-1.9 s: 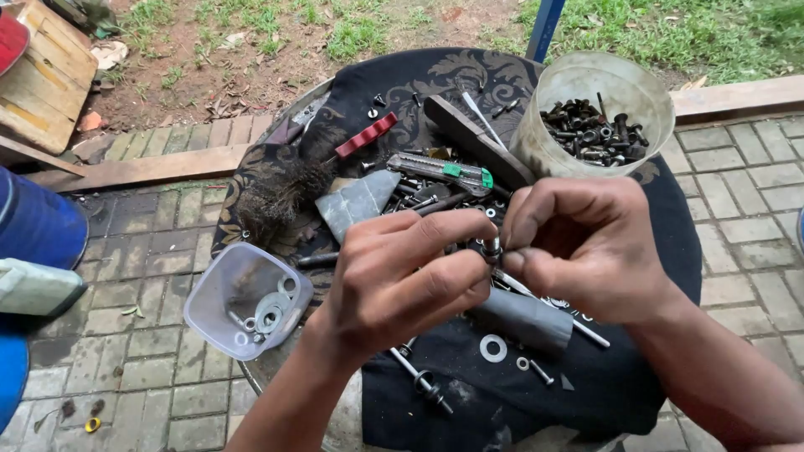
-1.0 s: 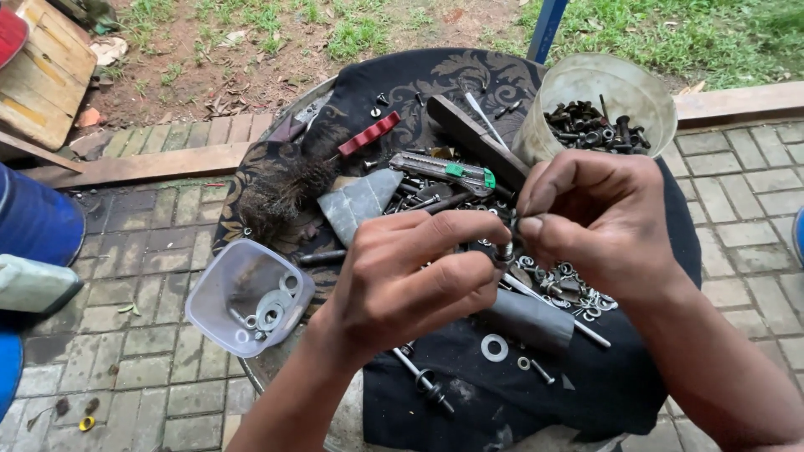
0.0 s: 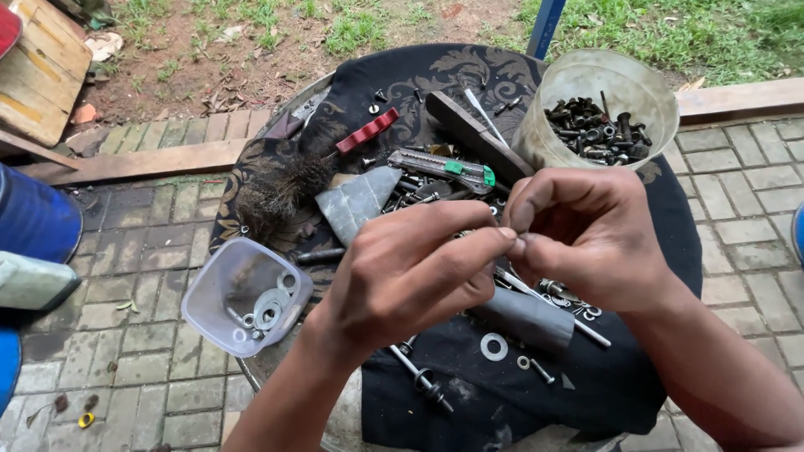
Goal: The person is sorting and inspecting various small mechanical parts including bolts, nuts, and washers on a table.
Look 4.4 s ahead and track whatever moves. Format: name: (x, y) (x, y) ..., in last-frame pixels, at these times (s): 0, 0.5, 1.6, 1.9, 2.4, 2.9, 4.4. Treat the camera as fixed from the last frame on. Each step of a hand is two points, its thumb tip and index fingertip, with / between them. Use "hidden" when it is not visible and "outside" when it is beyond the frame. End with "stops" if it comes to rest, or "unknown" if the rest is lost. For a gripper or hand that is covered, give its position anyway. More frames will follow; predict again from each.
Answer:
short metal bolt with washer: (513, 241) (513, 248) (504, 238) (492, 239) (499, 235) (488, 243) (501, 251)
left hand: (494, 248)/(502, 238) (492, 257)/(500, 247) (494, 249)/(487, 249) (492, 244)/(487, 239) (491, 247)/(487, 239) (464, 223)/(474, 235) (488, 246)/(486, 246)
right hand: (509, 244)/(521, 237) (508, 235)/(522, 238) (507, 189)/(520, 188) (496, 233)/(485, 232) (511, 215)/(501, 205) (491, 238)/(499, 228) (489, 255)/(507, 254)

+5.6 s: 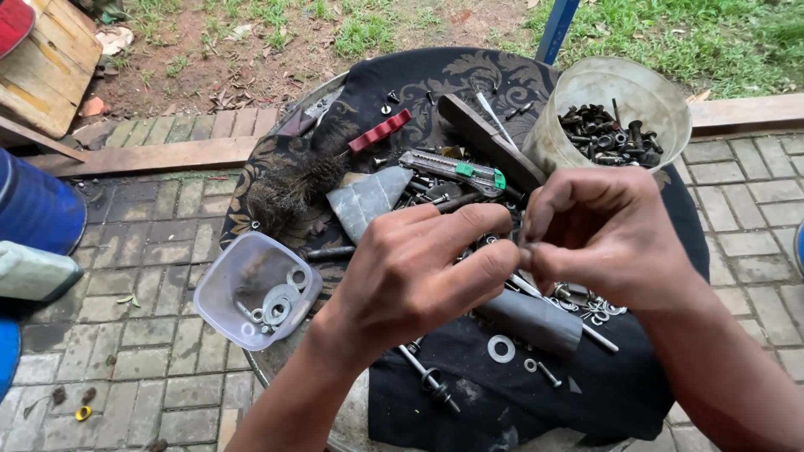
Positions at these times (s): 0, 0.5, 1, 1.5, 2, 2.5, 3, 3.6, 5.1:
short metal bolt with washer: (523, 255) (512, 243) hidden hidden hidden hidden (505, 260) (505, 264) (529, 288)
left hand: (505, 251)/(503, 257) (496, 246)/(493, 254) (474, 240)/(505, 241) (513, 242)/(540, 236) (477, 233)/(520, 222) (481, 235)/(510, 226) (476, 235)/(507, 232) (507, 248)/(504, 252) (518, 291)/(514, 292)
right hand: (510, 261)/(535, 247) (515, 218)/(533, 205) (494, 240)/(502, 249) (518, 235)/(514, 239) (503, 259)/(511, 250) (499, 252)/(494, 240) (500, 252)/(496, 267) (505, 254)/(506, 278) (533, 310)/(535, 309)

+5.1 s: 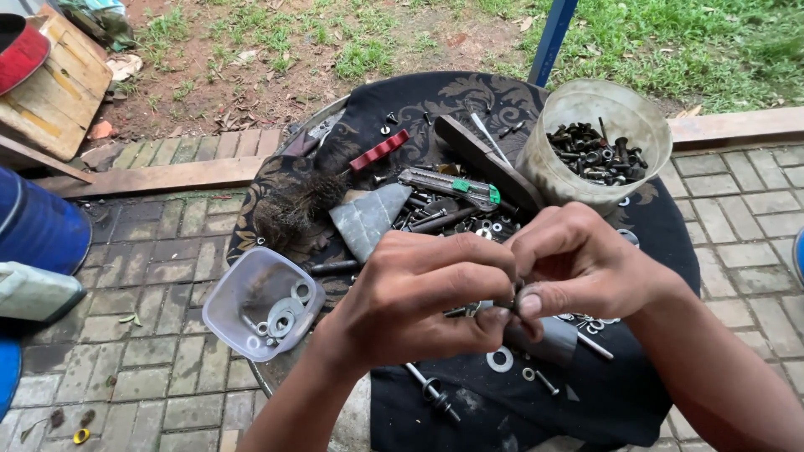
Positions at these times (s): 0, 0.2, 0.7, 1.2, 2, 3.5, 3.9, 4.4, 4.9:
short metal bolt with washer: (516, 293) (513, 293) (514, 291) (511, 288) (508, 286) (484, 242) (480, 238) (488, 241) (490, 246)
left hand: (506, 296)/(502, 296) (509, 297)/(500, 295) (510, 296)/(501, 297) (513, 296)/(502, 292) (508, 291)/(503, 287) (471, 236)/(485, 227) (470, 231)/(482, 216) (484, 250)/(489, 227) (484, 247)/(492, 233)
right hand: (521, 313)/(525, 314) (515, 314)/(510, 315) (522, 314)/(528, 313) (506, 309)/(515, 305) (514, 292)/(519, 305) (490, 251)/(502, 246) (487, 239)/(489, 233) (492, 243)/(496, 238) (493, 245)/(500, 243)

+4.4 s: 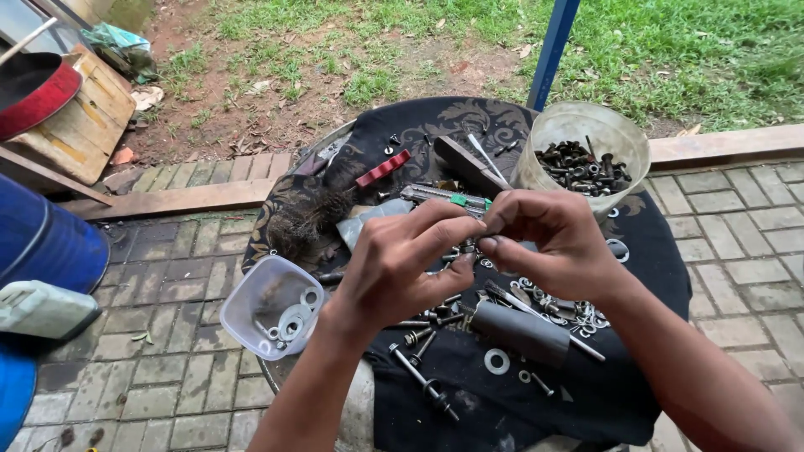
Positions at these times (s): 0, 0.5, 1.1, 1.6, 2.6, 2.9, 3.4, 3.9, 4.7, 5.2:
short metal bolt with washer: (476, 242) (478, 245) (477, 249) (479, 248) (475, 248) (478, 254) (481, 257) (481, 265) (481, 267) (474, 249)
left hand: (473, 250)/(475, 228) (472, 246)/(477, 232) (461, 242)/(479, 232) (478, 249)/(484, 233) (480, 256)/(477, 229) (481, 262)/(481, 235) (479, 266)/(484, 239) (477, 274)/(489, 245) (479, 280)/(488, 244) (475, 262)/(471, 235)
right hand: (481, 245)/(485, 241) (481, 246)/(488, 244) (482, 249)/(494, 244) (490, 246)/(501, 240) (489, 256)/(497, 254) (492, 255)/(502, 254) (494, 266)/(515, 262) (490, 272)/(507, 268) (496, 267)/(506, 270) (486, 266)/(497, 262)

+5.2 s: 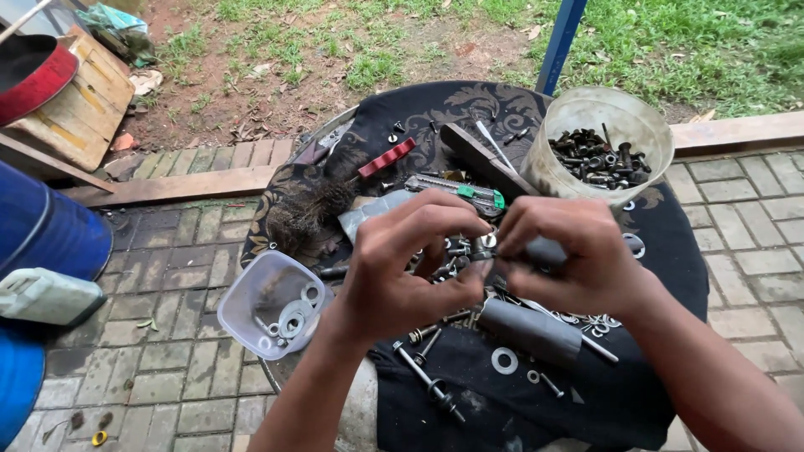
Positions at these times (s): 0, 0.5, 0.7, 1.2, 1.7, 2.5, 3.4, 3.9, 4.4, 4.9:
short metal bolt with washer: (484, 249) (488, 250) (480, 244) (490, 235) (496, 241) (488, 242) (497, 244) stops
left hand: (486, 263)/(481, 235) (484, 242)/(500, 228) (487, 247)/(487, 227) (469, 240)/(474, 229) (486, 247)/(485, 231) (481, 238)/(479, 228) (486, 246)/(488, 231) stops
right hand: (497, 266)/(508, 261) (483, 240)/(487, 244) (479, 242)/(490, 241) (506, 236)/(504, 225) (511, 243)/(506, 237) (502, 249)/(511, 243) (511, 247)/(522, 243) (517, 244)/(530, 242) (510, 249)/(527, 246) (511, 235)/(529, 236)

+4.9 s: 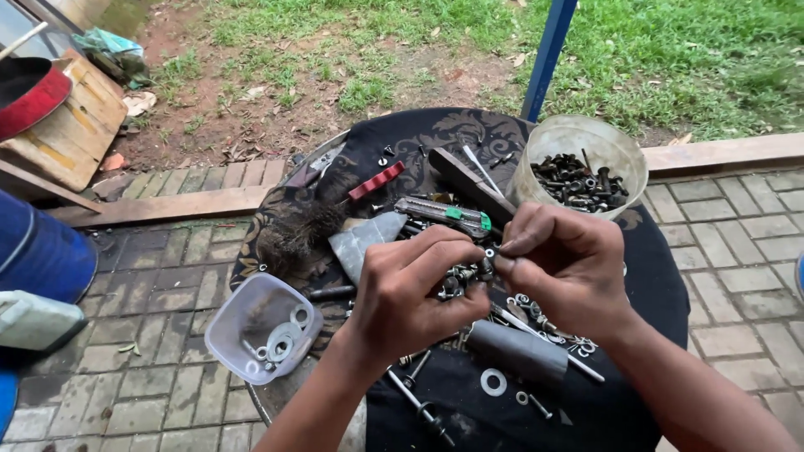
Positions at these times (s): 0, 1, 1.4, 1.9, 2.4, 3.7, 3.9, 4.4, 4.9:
left hand: (475, 274)/(477, 256) (476, 265)/(478, 256) (477, 265)/(477, 254) (477, 273)/(473, 256) (473, 277)/(468, 262) (470, 279)/(468, 265) (471, 277)/(466, 269) (477, 273)/(472, 265) (482, 274)/(474, 264)
right hand: (497, 260)/(515, 261) (495, 259)/(511, 258) (493, 269)/(509, 267) (495, 269)/(511, 265) (495, 278)/(507, 271) (494, 277)/(504, 269) (495, 276)/(504, 272) (492, 280)/(503, 277) (491, 280)/(501, 277)

